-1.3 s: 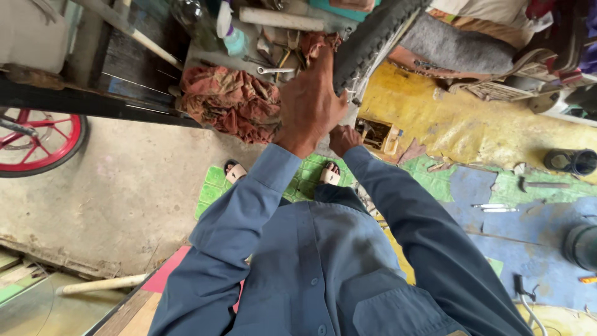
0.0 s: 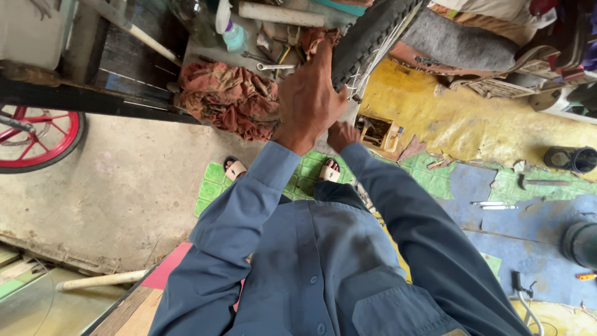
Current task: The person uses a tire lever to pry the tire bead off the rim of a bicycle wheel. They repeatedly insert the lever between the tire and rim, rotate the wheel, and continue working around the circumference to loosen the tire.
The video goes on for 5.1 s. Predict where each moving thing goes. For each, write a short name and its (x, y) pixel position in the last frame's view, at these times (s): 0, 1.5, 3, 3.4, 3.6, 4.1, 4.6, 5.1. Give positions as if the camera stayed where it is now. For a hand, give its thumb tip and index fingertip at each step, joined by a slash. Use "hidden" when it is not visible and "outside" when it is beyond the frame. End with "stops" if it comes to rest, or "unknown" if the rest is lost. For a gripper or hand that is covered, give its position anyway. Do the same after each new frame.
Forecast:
bicycle wheel with black tire: (366, 58) (345, 71) (347, 65) (346, 66) (345, 65) (331, 71) stops
left hand: (345, 86)/(325, 43) (329, 73)/(312, 43) (334, 71)/(316, 39) (330, 68)/(312, 38) (328, 69)/(311, 40) (306, 55)/(288, 20) stops

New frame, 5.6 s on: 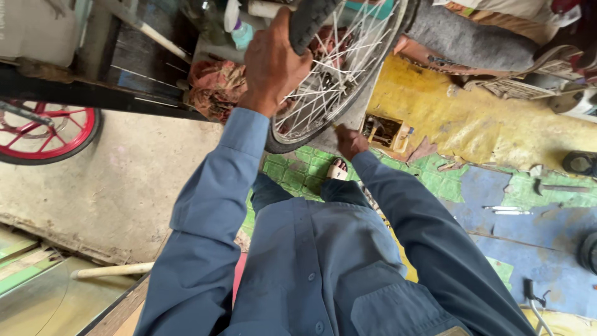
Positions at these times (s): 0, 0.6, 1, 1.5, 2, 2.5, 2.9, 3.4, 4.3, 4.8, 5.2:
bicycle wheel with black tire: (334, 69) (330, 68) (330, 68) (333, 66) (346, 66) (361, 59) (365, 58) (365, 61) (332, 67) stops
yellow-handled prying tool: (336, 128) (335, 129) (341, 121) (349, 115) (344, 117) (348, 112) (344, 118) (347, 115) (337, 126) (344, 120) (344, 121)
left hand: (307, 50)/(288, 12) (301, 45)/(283, 5) (303, 46)/(282, 6) (302, 50)/(287, 23) (325, 68)/(311, 36) (341, 76)/(326, 40) (342, 78)/(326, 35) (341, 76)/(328, 38) (304, 49)/(288, 24) (305, 53)/(289, 24) (306, 53)/(291, 25)
right hand: (335, 122)/(332, 124) (334, 122)/(334, 122) (337, 118)/(335, 119) (343, 115)/(343, 117) (339, 113)/(342, 116) (343, 115)/(345, 114) (342, 112)/(345, 114) (341, 113)/(345, 114) (337, 119)/(338, 123) (340, 119)/(341, 120) (343, 115)/(343, 118)

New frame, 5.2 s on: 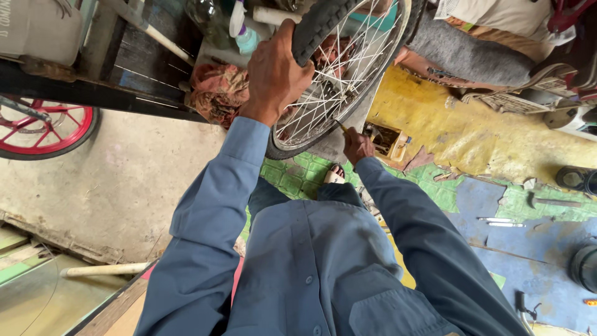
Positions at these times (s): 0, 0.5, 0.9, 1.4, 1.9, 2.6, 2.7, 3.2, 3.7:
bicycle wheel with black tire: (336, 78) (334, 77) (350, 79) (352, 79) (351, 77) (387, 121) (389, 123) (396, 135) (364, 130)
yellow-handled prying tool: (343, 129) (336, 136) (341, 126) (341, 129) (328, 154) (425, 166) (440, 169) (456, 178) (428, 172)
left hand: (309, 61)/(295, 33) (307, 64)/(293, 36) (324, 90)/(307, 67) (328, 103)/(311, 76) (338, 98)/(314, 69) (399, 160)/(403, 132) (406, 169)/(409, 138) (394, 192)/(413, 146) (374, 130)/(401, 93)
right hand: (342, 122)/(343, 125) (335, 132)/(335, 133) (340, 124)/(343, 126) (337, 125)/(337, 127) (319, 156)/(326, 156) (429, 163)/(423, 152) (437, 166)/(428, 158) (418, 175)/(437, 169) (404, 180)/(421, 153)

